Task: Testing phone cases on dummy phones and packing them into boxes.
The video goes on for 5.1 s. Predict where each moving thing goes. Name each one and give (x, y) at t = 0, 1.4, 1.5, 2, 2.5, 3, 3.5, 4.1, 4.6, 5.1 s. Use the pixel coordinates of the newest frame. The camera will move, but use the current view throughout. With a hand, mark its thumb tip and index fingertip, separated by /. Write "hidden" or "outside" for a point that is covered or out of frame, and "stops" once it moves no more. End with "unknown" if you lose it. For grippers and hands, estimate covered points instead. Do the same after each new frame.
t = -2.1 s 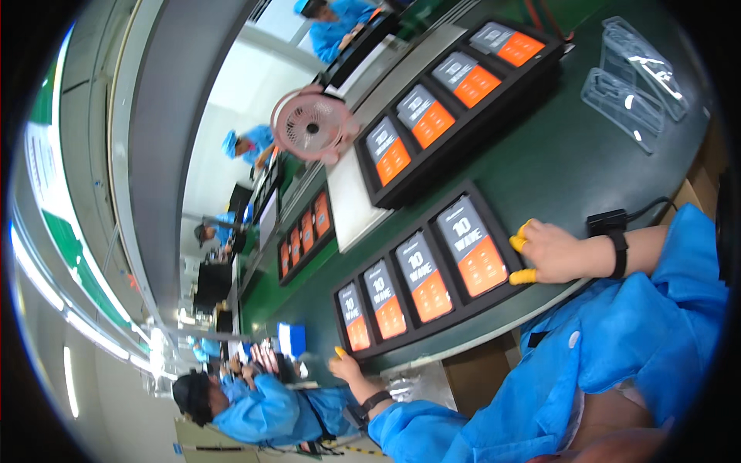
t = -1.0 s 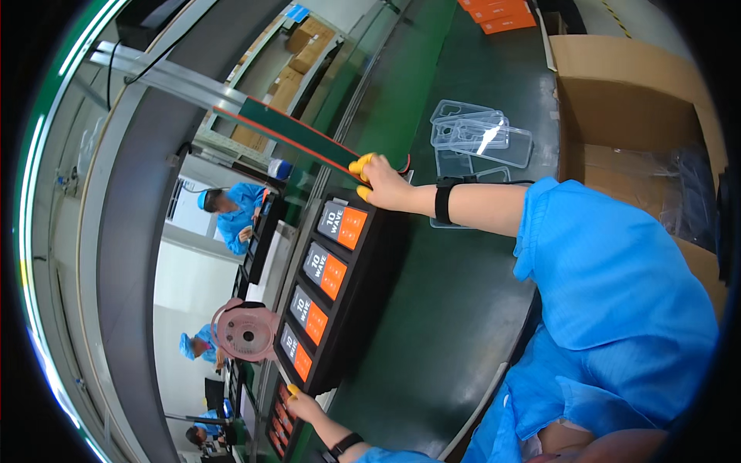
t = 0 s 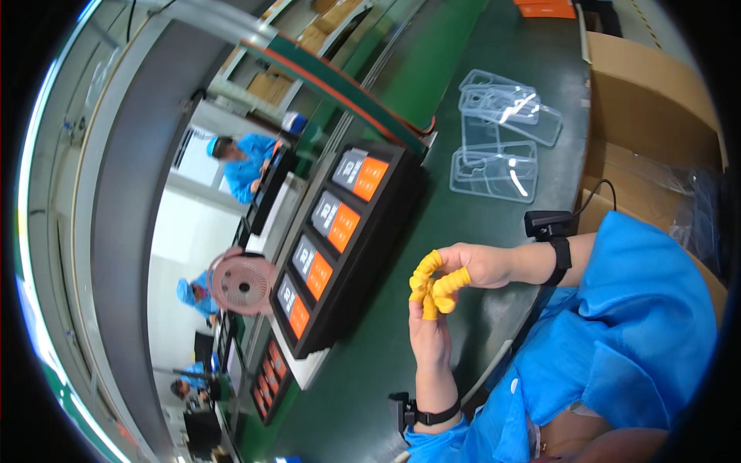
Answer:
black foam phone tray: (270, 379) (270, 379) (271, 373) (271, 385) (299, 393) (326, 399) (371, 376) (380, 364) stops
orange dummy phone: (277, 359) (277, 359) (278, 356) (294, 372) (315, 390) (345, 392) (396, 338) (400, 333) (403, 335) (384, 334)
orange dummy phone: (270, 375) (270, 375) (270, 371) (281, 382) (295, 396) (323, 404) (375, 376) (376, 369) stops
orange dummy phone: (264, 389) (264, 389) (264, 384) (272, 391) (282, 399) (308, 411) (352, 403) stops
orange dummy phone: (258, 402) (258, 402) (257, 395) (263, 398) (270, 402) (296, 417) (334, 422) stops
clear phone case: (493, 176) (493, 176) (493, 176) (493, 176) (493, 176) (493, 176) (487, 180) (481, 262) (481, 263) (482, 269)
left hand: (423, 301)/(419, 281) (296, 393)/(285, 398) (299, 376)/(282, 375) (278, 396)/(272, 392) (349, 408)/(337, 414) (386, 413)/(370, 423) (445, 340)/(431, 351) (415, 341)/(404, 348) (421, 345)/(402, 353) (387, 340)/(376, 335)
right hand: (437, 293)/(415, 288) (438, 292)/(441, 283) (442, 293)/(446, 283) (435, 300)/(442, 290) (420, 306)/(428, 296) (434, 280)/(440, 268) (497, 208)/(496, 195) (513, 277)/(506, 272) (508, 263)/(503, 255) (476, 283)/(474, 264)

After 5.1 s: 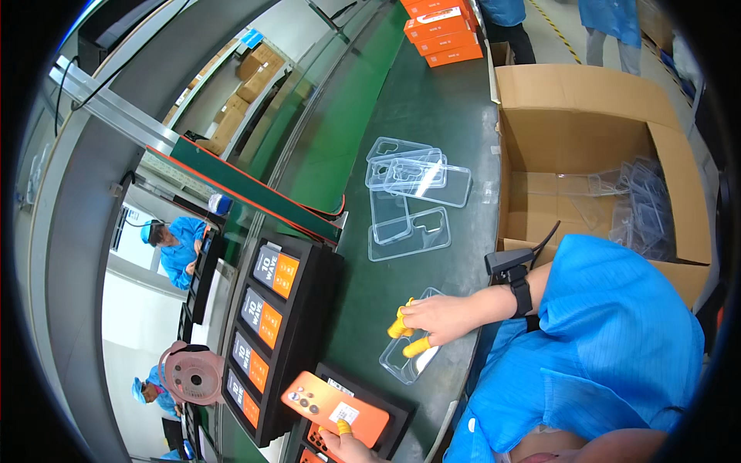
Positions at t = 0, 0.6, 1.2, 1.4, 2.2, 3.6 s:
orange dummy phone: (336, 409) (427, 330) (409, 344) (406, 351) (388, 375) (349, 408)
clear phone case: (415, 338) (419, 332) (408, 346) (405, 352) (387, 376) (349, 408)
left hand: (338, 415)/(328, 411) (426, 362)/(385, 342) (439, 393)/(360, 372) (419, 382)/(401, 376) (400, 427)/(366, 397) (369, 424)/(363, 435)
right hand: (410, 354)/(405, 336) (447, 339)/(430, 335) (438, 360)/(392, 319) (427, 367)/(389, 320) (402, 389)/(390, 353) (442, 235)/(438, 211)

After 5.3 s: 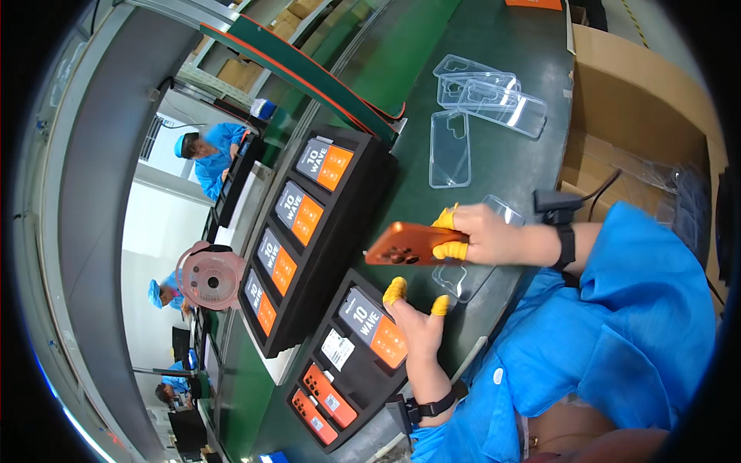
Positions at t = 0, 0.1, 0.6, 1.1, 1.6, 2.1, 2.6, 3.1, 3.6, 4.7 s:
orange dummy phone: (417, 244) (438, 268) (457, 274) (422, 312) (431, 316) (434, 319) (422, 318) hidden hidden (345, 367)
clear phone case: (475, 257) (475, 257) (455, 278) (424, 310) (432, 314) (435, 317) (421, 317) hidden hidden (346, 367)
left hand: (445, 294)/(399, 282) (465, 302)/(418, 277) (464, 315)/(413, 287) (437, 332)/(418, 325) (430, 335)/(417, 334) (422, 337)/(405, 332) (412, 350)/(403, 328) (451, 303)/(436, 281) (426, 304)/(420, 293) (352, 391)/(363, 400)
right hand: (440, 254)/(437, 232) (462, 262)/(455, 245) (490, 286)/(443, 242) (457, 322)/(422, 257) (458, 320)/(443, 274) (451, 327)/(443, 284) (434, 330)/(434, 291) (410, 351)/(405, 313) (363, 366)/(365, 344) (487, 187)/(490, 172)

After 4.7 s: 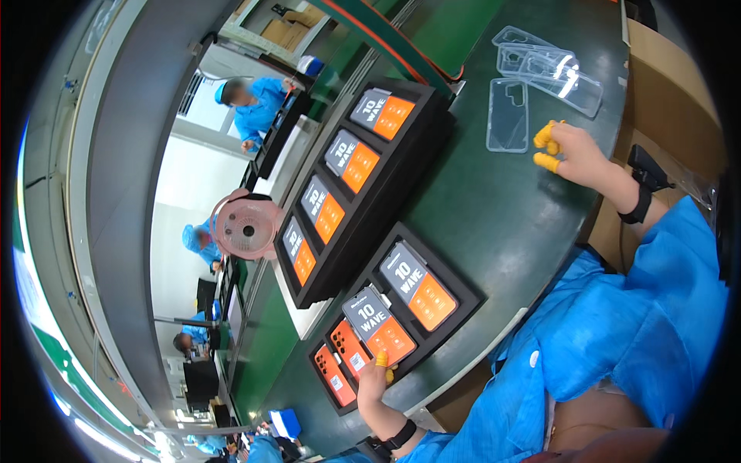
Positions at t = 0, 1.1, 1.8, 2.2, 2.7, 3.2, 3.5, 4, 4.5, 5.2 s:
orange dummy phone: (352, 351) (350, 358) (487, 219) (529, 239) (497, 254) (492, 279) (419, 326) (393, 363) (345, 369) (355, 356)
clear phone case: (508, 115) (500, 216) (545, 205) (525, 227) (496, 255) (493, 278) (421, 323) (393, 363) (345, 368) (355, 356)
clear phone case: (537, 63) (537, 63) (537, 63) (537, 63) (537, 63) (537, 63) (537, 63) (537, 63) (523, 68) (519, 110)
left hand: (378, 355)/(387, 366) (347, 366)/(343, 370) (487, 276)/(458, 255) (504, 289)/(473, 248) (499, 303)/(469, 281) (450, 338)/(450, 301) (484, 324)/(468, 307) (437, 344)/(425, 335) (347, 384)/(349, 378) (337, 382)/(329, 392)
right hand: (541, 160)/(545, 145) (512, 199)/(505, 186) (486, 228)/(483, 209) (537, 265)/(514, 229) (509, 281)/(481, 226) (504, 297)/(487, 259) (445, 341)/(435, 301) (419, 366)/(404, 332) (527, 74)/(537, 49) (513, 99)/(514, 91)

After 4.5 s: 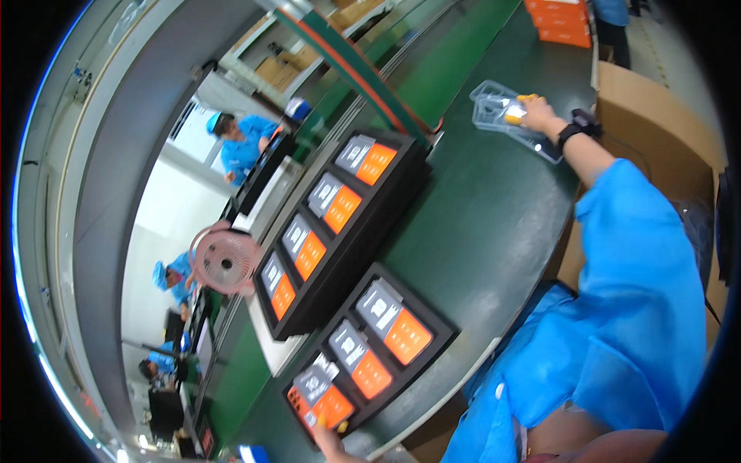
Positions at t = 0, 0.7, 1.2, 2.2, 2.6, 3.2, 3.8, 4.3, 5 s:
orange dummy phone: (322, 396) (333, 384) stops
orange dummy phone: (301, 409) (306, 401) (304, 399) (497, 293) (490, 271) (459, 304) (446, 325) (379, 353) (359, 358)
clear phone case: (322, 396) (333, 384) stops
clear phone case: (505, 115) (499, 154) (500, 259) (481, 293) (488, 276) (459, 304) (447, 324) (380, 351) (360, 357)
left hand: (323, 413)/(325, 408) (312, 412)/(303, 421) (308, 415)/(303, 427) (485, 325)/(448, 286) (485, 319)/(450, 287) (450, 328)/(437, 329) (428, 343)/(416, 338) (428, 362)/(417, 354) (402, 372)/(392, 368)
right hand: (508, 121)/(518, 98) (494, 144)/(495, 136) (469, 254)/(459, 250) (517, 277)/(502, 273) (514, 295)/(476, 248) (476, 313)/(457, 275) (461, 324)/(456, 297) (389, 381)/(382, 349) (365, 382)/(362, 354)

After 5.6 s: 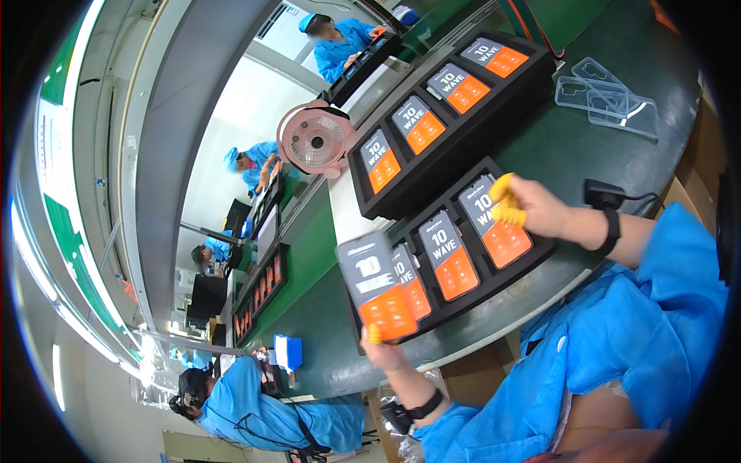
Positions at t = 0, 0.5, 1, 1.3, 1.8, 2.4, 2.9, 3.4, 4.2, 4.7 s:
black foam phone tray: (446, 255) (446, 255) (462, 235) (394, 115) (421, 112) hidden hidden hidden hidden hidden
orange dummy phone: (494, 221) (494, 221) (524, 181) (454, 47) (509, 41) hidden hidden hidden hidden hidden
orange dummy phone: (448, 255) (448, 255) (462, 241) (409, 96) (440, 89) hidden hidden hidden hidden hidden
orange dummy phone: (409, 281) (409, 281) (412, 285) (371, 138) (407, 123) hidden hidden hidden hidden hidden
orange dummy phone: (376, 287) (367, 306) (350, 323) (325, 185) (378, 149) hidden hidden hidden hidden hidden
clear phone case: (494, 221) (494, 221) (520, 184) (450, 50) hidden hidden hidden hidden hidden hidden
clear phone case: (448, 255) (448, 255) (463, 240) (409, 96) hidden hidden hidden hidden hidden hidden
clear phone case: (409, 281) (409, 281) (411, 286) (368, 140) hidden hidden hidden hidden hidden hidden
clear phone case: (376, 287) (367, 306) (346, 324) (319, 191) hidden hidden hidden hidden hidden hidden
large cardboard box: (700, 168) (700, 168) (700, 168) (700, 168) (700, 168) (717, 230) (709, 234) stops
left hand: (370, 326)/(376, 313) (339, 333)/(332, 338) (327, 348)/(340, 336) (307, 229)/(313, 223) (413, 185)/(402, 189) (636, 208)/(633, 196) (642, 191)/(638, 183) (653, 185)/(649, 177) (652, 182)/(650, 178) (649, 180)/(646, 177)
right hand: (493, 223)/(497, 203) (542, 234)/(543, 198) (577, 198)/(567, 152) (506, 39)/(498, 18) (612, 67)/(609, 57) unknown

